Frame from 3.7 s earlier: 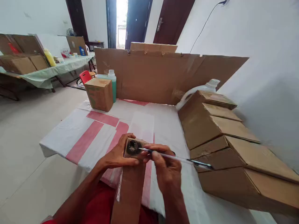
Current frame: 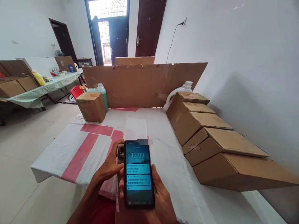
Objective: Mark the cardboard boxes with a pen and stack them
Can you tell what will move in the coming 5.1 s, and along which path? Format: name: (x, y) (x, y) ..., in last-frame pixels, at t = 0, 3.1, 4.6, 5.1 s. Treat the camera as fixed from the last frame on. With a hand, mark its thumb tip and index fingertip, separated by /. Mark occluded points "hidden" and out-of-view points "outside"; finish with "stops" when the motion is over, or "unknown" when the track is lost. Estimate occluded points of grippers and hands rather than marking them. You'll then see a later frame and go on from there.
black smartphone: (139, 174) (168, 170) stops
narrow labeled cardboard box: (122, 187) hidden (86, 114) (86, 114)
flat printed cardboard box: (236, 172) (236, 172) (100, 152) (114, 144)
right hand: (152, 163)/(128, 164) (221, 174)/(215, 168) (111, 187)/(102, 177) (128, 156)/(130, 143)

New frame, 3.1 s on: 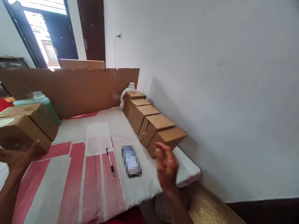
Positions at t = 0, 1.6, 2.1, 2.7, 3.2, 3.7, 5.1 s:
pen with black grip: (110, 162) (110, 162) (110, 162) (110, 162) (110, 162) (108, 165) (106, 150)
flat printed cardboard box: (167, 139) (44, 187) (67, 166) (86, 160) (83, 179) (88, 209) (89, 210)
right hand: (157, 150)/(154, 146) (73, 222)/(56, 219) (90, 171)/(91, 155) (108, 148)/(107, 142) (96, 156)/(99, 147) (112, 167)/(114, 168) (110, 158)/(111, 160)

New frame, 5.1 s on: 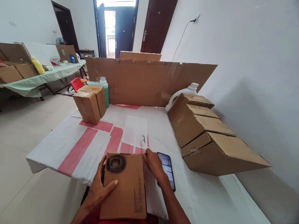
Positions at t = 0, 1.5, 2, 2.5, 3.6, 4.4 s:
pen with black grip: (144, 144) (143, 151) stops
black smartphone: (167, 170) (128, 174) (123, 175) (128, 174) (161, 165) (160, 165)
flat printed cardboard box: (124, 186) (141, 172) (140, 174) hidden (110, 162) (94, 146)
right hand: (144, 153)/(145, 156) (135, 162)/(121, 163) (132, 165)/(116, 164) (137, 165)/(122, 165) (163, 161)/(167, 165) (110, 152)/(109, 143)

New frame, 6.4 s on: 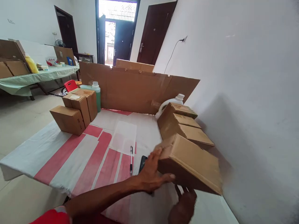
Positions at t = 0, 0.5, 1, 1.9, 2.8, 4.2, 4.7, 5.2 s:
pen with black grip: (131, 161) (131, 161) (131, 161) (131, 161) (131, 161) (112, 163) (118, 152) (123, 160)
taped cardboard box with torn corner: (189, 164) (88, 142) (96, 142) (105, 144) (92, 168) (88, 174) (88, 174) (90, 171)
left hand: (175, 179)/(161, 149) (73, 148)/(83, 142) (82, 152)/(87, 146) (104, 163)/(107, 140) (98, 148)/(100, 137) (94, 149)/(100, 144) stops
right hand: (187, 190)/(184, 178) (94, 177)/(99, 159) (110, 159)/(114, 145) (126, 147)/(117, 148) (110, 179)/(111, 182) (107, 154)/(104, 152) (120, 150)/(118, 153) (124, 166)/(125, 165)

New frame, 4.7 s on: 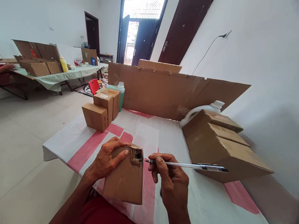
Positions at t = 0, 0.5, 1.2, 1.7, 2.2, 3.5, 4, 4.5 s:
pen with black grip: (186, 165) (152, 165) (150, 173) stops
black smartphone: (174, 185) (174, 185) (170, 178) (178, 195) (133, 207) (185, 189) stops
taped cardboard box with torn corner: (124, 174) (124, 171) (122, 174) (123, 176) (129, 151) (124, 151) (125, 153) (89, 168)
left hand: (128, 150)/(132, 146) (128, 150)/(131, 146) (127, 152)/(130, 147) (126, 155)/(131, 150) (125, 160)/(129, 153) (121, 126)/(125, 123) (113, 143)/(119, 145) (63, 159)/(70, 150)
right hand: (160, 156)/(154, 159) (147, 171)/(148, 170) (163, 176)/(169, 181) (194, 191)/(158, 180) (144, 189)/(111, 192) unknown

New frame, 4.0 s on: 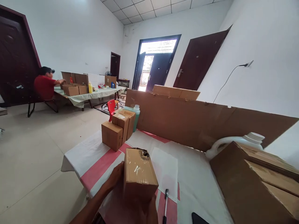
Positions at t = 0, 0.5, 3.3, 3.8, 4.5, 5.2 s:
taped cardboard box with torn corner: (139, 177) (104, 185) (105, 139) stops
small taped cardboard box: (273, 205) (273, 205) (138, 158) (153, 167) (159, 170) (175, 198)
left hand: (127, 164)/(132, 168) (84, 169)/(89, 162) (126, 156)/(124, 152) (139, 184)/(138, 166) (145, 174)/(143, 149) (153, 178)/(149, 158)
right hand: (138, 199)/(143, 181) (127, 180)/(119, 173) (128, 201)/(138, 184) (164, 183)/(160, 173) (163, 186)/(163, 174) (169, 216)/(160, 211)

